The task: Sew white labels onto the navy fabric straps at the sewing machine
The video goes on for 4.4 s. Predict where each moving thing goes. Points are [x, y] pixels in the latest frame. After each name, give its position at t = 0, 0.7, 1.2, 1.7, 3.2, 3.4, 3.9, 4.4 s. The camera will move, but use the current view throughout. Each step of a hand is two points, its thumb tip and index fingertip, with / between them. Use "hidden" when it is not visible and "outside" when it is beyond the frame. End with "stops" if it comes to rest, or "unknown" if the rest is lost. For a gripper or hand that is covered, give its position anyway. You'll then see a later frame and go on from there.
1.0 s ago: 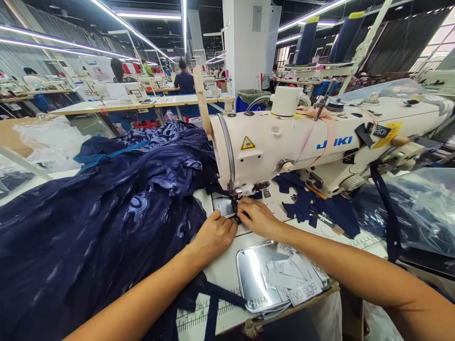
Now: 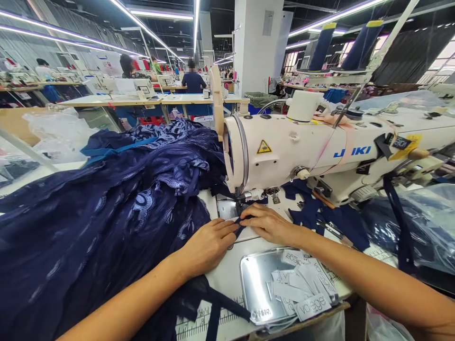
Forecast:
navy garment strap: [239, 225] [237, 225] [245, 214] [245, 213] [224, 205] [228, 207] [238, 205] [241, 205]
left hand: [229, 243]/[235, 244] [227, 241]/[236, 238] [246, 226]/[249, 225] [246, 222]/[249, 223] [209, 210]/[219, 197] [219, 216]/[229, 200] [237, 211]/[239, 212] [240, 214]/[240, 217]
right hand: [251, 224]/[239, 225] [248, 232]/[241, 229] [257, 213]/[244, 212] [258, 211]/[244, 210] [248, 222]/[246, 213] [253, 212]/[243, 210] [249, 212]/[243, 212] [253, 213]/[245, 214]

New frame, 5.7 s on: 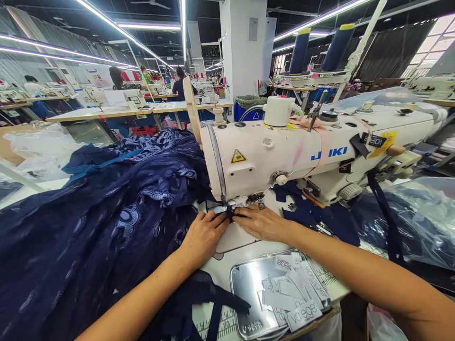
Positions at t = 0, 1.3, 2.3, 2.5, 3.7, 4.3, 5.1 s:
navy garment strap: [227, 213] [216, 205] [213, 201] [211, 200] hidden hidden hidden
navy garment strap: hidden hidden hidden hidden [222, 293] [249, 239] [237, 233]
small navy fabric piece: hidden [236, 214] [232, 215] [235, 214] [246, 209] stops
left hand: [220, 229]/[229, 222] [218, 215]/[221, 212] [219, 210]/[221, 207] [218, 210]/[221, 206] [177, 255]/[194, 249] [236, 233]/[244, 238] [254, 238]/[246, 243]
right hand: [240, 223]/[234, 220] [252, 222]/[249, 225] [245, 223]/[241, 224] [249, 215]/[245, 216] [282, 245]/[285, 248] [293, 257]/[293, 263] [275, 233]/[274, 223]

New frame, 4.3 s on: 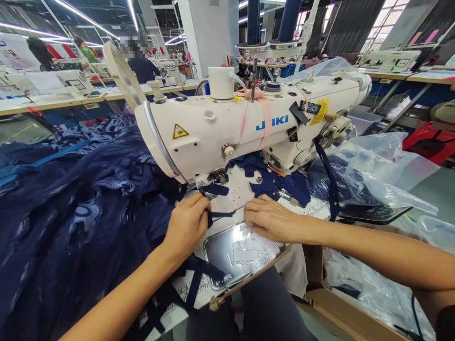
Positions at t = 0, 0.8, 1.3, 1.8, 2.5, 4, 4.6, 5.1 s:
navy garment strap: [218, 215] [204, 212] [195, 231] [194, 223] [194, 221] [204, 211] stops
white label: hidden [223, 203] [204, 227] [196, 228] [194, 224] hidden hidden hidden
left hand: [200, 211]/[209, 215] [213, 212]/[209, 218] [209, 219]/[213, 230] [203, 226]/[199, 231] [200, 227]/[199, 229] [195, 221]/[193, 226] [197, 216]/[196, 220] [197, 217]/[198, 220]
right hand: [253, 222]/[254, 227] [230, 203]/[232, 195] [207, 222]/[208, 217] [202, 215]/[206, 218] [195, 222]/[202, 224] [209, 211]/[212, 207] [209, 205]/[211, 210] [208, 206]/[210, 211]

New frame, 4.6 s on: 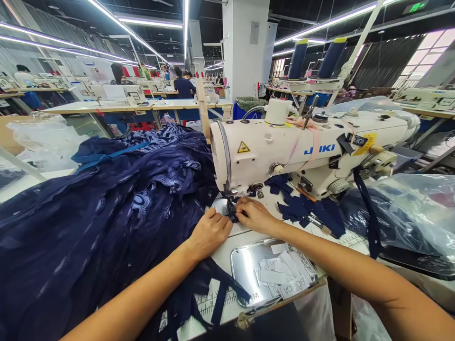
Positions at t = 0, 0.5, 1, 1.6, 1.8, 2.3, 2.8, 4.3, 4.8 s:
navy garment strap: [232, 217] [233, 218] [232, 218] [233, 215] [234, 214] [234, 210] [234, 209] [224, 207] [228, 205]
left hand: [230, 222]/[227, 227] [230, 223]/[228, 226] [226, 224]/[224, 228] [229, 228]/[231, 229] [231, 225]/[234, 225] [234, 219]/[236, 220] [233, 217]/[236, 218] [219, 213]/[224, 205] [224, 213]/[228, 213]
right hand: [238, 214]/[240, 219] [238, 215]/[240, 220] [240, 225]/[236, 225] [243, 217]/[235, 215] [244, 215]/[236, 212] [247, 210]/[234, 207] [246, 208]/[233, 205] [239, 219]/[233, 210] [242, 212]/[233, 211]

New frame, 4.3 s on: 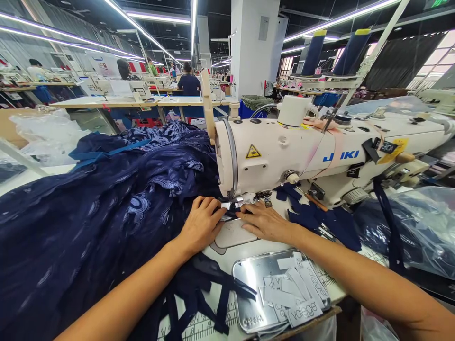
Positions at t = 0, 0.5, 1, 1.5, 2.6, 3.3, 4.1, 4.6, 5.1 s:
navy garment strap: [227, 212] [231, 211] [230, 211] [231, 209] [221, 204] [220, 199] [218, 194] hidden hidden
navy garment strap: hidden hidden hidden hidden hidden [242, 259] [242, 259] [255, 253] [304, 258]
small navy fabric piece: hidden hidden hidden hidden hidden [239, 212] [237, 210] [246, 207] [253, 207]
left hand: [222, 219]/[227, 211] [227, 219]/[231, 219] [221, 222]/[233, 222] [219, 223]/[232, 221] [220, 213]/[224, 208] [223, 210]/[227, 204] [225, 205]/[227, 202] [239, 246]/[234, 244] [250, 225]/[254, 223]
right hand: [243, 227]/[236, 216] [247, 219]/[237, 217] [246, 221]/[238, 218] [244, 223]/[238, 217] [248, 227]/[250, 216] [254, 220]/[251, 224] [249, 220]/[244, 222] [252, 212]/[254, 213] [294, 257]/[297, 262]

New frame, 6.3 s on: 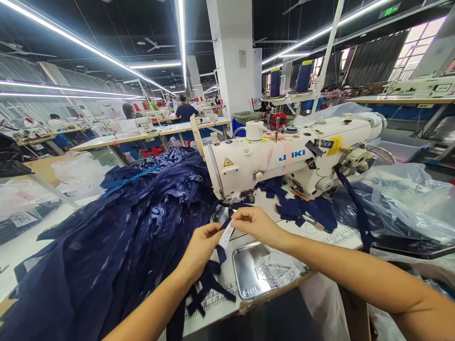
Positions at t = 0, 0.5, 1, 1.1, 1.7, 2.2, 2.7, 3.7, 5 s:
navy garment strap: [223, 230] [225, 229] [238, 224] [237, 225] [234, 215] [222, 222] [221, 225] [227, 219] [229, 210]
small navy fabric tab: hidden hidden hidden hidden [288, 193] [233, 210] [231, 216] [235, 215] [232, 210]
left hand: [232, 229]/[229, 236] [235, 230]/[232, 234] [235, 235]/[233, 237] [232, 233]/[230, 238] [231, 222]/[230, 227] [226, 231]/[225, 235] [225, 231]/[223, 237] [231, 228]/[232, 228] [236, 227]/[238, 228]
right hand: [231, 224]/[233, 226] [231, 224]/[233, 223] [235, 228]/[235, 229] [247, 226]/[246, 224] [282, 195]/[279, 196] [240, 215]/[239, 217] [239, 224]/[238, 226] [237, 219]/[239, 225] [245, 215]/[235, 215]

